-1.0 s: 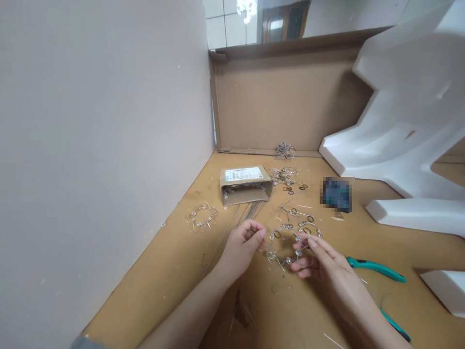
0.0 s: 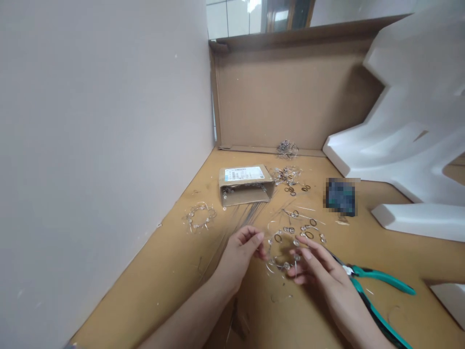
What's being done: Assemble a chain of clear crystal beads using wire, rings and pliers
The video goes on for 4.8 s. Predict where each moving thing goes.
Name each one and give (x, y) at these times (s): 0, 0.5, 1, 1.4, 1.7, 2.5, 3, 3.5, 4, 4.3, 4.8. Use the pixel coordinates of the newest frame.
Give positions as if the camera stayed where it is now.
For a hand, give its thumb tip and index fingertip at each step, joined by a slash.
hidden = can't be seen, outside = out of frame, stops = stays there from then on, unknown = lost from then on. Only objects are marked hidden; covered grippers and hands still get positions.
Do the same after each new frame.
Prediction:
wire chain of clear crystal beads: (283, 252) (284, 255) (288, 266) (283, 260) (291, 258) (297, 265) (307, 267) (304, 269) (302, 271) (307, 274) (297, 270)
left hand: (267, 233)/(262, 239) (264, 231)/(261, 236) (268, 235)/(264, 239) (267, 236)/(266, 242) (268, 239)/(268, 245) (276, 247)/(279, 246) (286, 260)/(283, 247) (286, 270)/(290, 241) (285, 265)/(296, 244) (287, 259)/(300, 252) (291, 256)/(282, 254)
right hand: (303, 249)/(296, 239) (290, 268)/(290, 241) (288, 271)/(288, 259) (284, 268)/(310, 228) (283, 276)/(304, 229) (287, 270)/(300, 234) (298, 268)/(309, 235) (298, 275)/(305, 241) (290, 279)/(312, 234) (300, 268)/(318, 234) (299, 266)/(312, 233)

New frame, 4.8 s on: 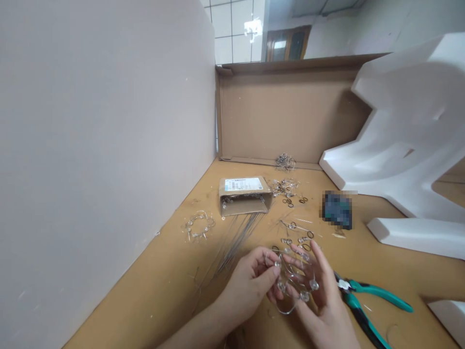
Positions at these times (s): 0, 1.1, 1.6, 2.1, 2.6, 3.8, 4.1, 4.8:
wire chain of clear crystal beads: (294, 281) (289, 282) (288, 280) (289, 280) (293, 282) (288, 275) (286, 270) (289, 275)
left hand: (287, 266)/(279, 265) (269, 263)/(276, 261) (267, 262)/(273, 258) (271, 265)/(277, 264) (274, 269)/(279, 268) (269, 259)/(274, 257) (267, 253)/(270, 252) (277, 256)/(274, 259)
right hand: (296, 277)/(309, 244) (297, 286)/(290, 264) (303, 281)/(291, 266) (292, 280)/(288, 269) (292, 285)/(296, 267) (311, 278)/(311, 258) unknown

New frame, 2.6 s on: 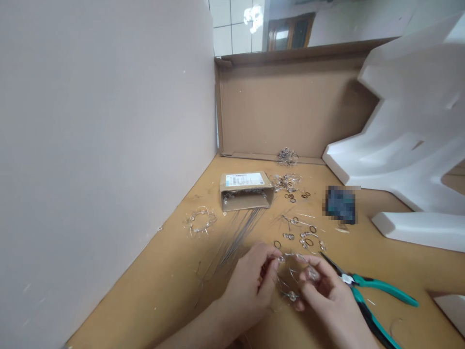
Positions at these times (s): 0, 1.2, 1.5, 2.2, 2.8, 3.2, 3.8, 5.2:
wire chain of clear crystal beads: (295, 276) (289, 269) (287, 265) (291, 270) (300, 277) (300, 275) (301, 275) (293, 272)
left hand: (276, 264)/(280, 262) (271, 253)/(275, 252) (268, 248)/(272, 247) (279, 251)/(276, 254) (289, 267)/(284, 270) (297, 277)/(283, 265) (290, 271)/(282, 267) (284, 259)/(280, 263)
right hand: (293, 279)/(298, 261) (314, 273)/(313, 253) unknown

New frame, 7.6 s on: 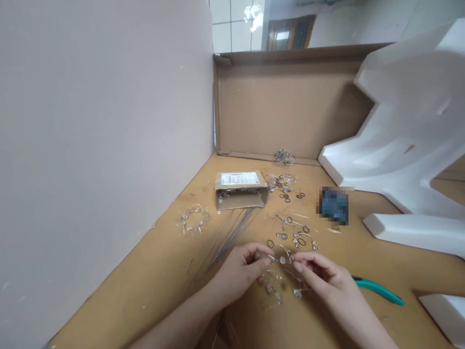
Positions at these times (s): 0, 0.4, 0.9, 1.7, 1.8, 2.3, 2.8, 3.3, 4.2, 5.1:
wire chain of clear crystal beads: (281, 273) (284, 268) (285, 271) (280, 275) (280, 275) (280, 280) (277, 275) (279, 276) (300, 269) (307, 282)
left hand: (276, 261)/(274, 258) (268, 250)/(265, 250) (269, 252)/(269, 252) (274, 257)/(275, 253) (274, 257)/(275, 252) (274, 259)/(273, 256) (275, 259)/(270, 260) (271, 254)/(273, 256) (274, 269)/(289, 274) (280, 291)/(283, 294)
right hand: (295, 263)/(292, 263) (297, 258)/(297, 263) (300, 255)/(299, 262) (297, 261)/(288, 248) (296, 262)/(286, 247) (295, 278)/(286, 247) (290, 278)/(280, 253) (299, 267)/(290, 250) (317, 267)/(317, 284) (338, 270)/(345, 291)

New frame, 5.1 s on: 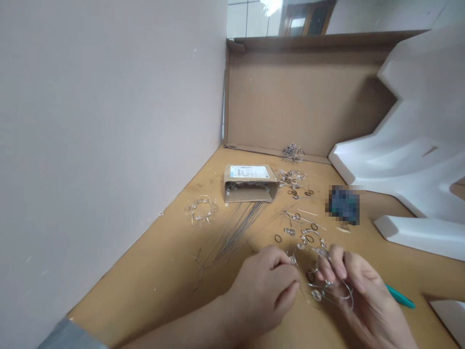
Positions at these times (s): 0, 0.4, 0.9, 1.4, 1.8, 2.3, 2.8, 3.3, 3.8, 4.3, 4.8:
wire chain of clear crystal beads: (318, 277) (317, 278) (306, 273) (293, 265) (294, 269) (295, 276) (296, 275) (294, 276) (293, 274) stops
left hand: (289, 284)/(292, 288) (288, 287)/(293, 297) (289, 268)/(293, 269) (289, 255)/(282, 255) (293, 258)/(284, 258) (295, 265)/(301, 261) (293, 267)/(296, 260) (291, 266)/(291, 259) (290, 263)/(289, 255) (287, 261)/(287, 257) (289, 261)/(288, 247)
right hand: (353, 268)/(359, 290) (360, 270)/(367, 294) (329, 259)/(333, 271) (320, 262)/(313, 251) (313, 265)/(306, 259) (314, 259)/(302, 255) (319, 259)/(310, 248) stops

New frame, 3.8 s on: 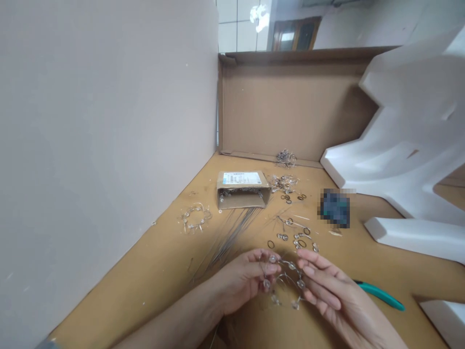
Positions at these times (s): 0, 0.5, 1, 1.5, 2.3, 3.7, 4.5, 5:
wire chain of clear crystal beads: (283, 280) (284, 279) (284, 278) (286, 284) (282, 298) (279, 320) (295, 289) (294, 307)
left hand: (280, 269)/(280, 261) (278, 267)/(278, 263) (279, 267)/(279, 253) (282, 273)/(288, 268) (282, 303)/(288, 285) (281, 327)/(296, 315) (275, 251)/(282, 259) (282, 266)/(289, 271)
right hand: (305, 265)/(298, 252) (304, 261)/(299, 252) (305, 262)/(299, 251) (310, 267)/(305, 252) (307, 274)/(296, 262) (299, 281)/(289, 277) (313, 264)/(309, 266) (307, 267)/(308, 272)

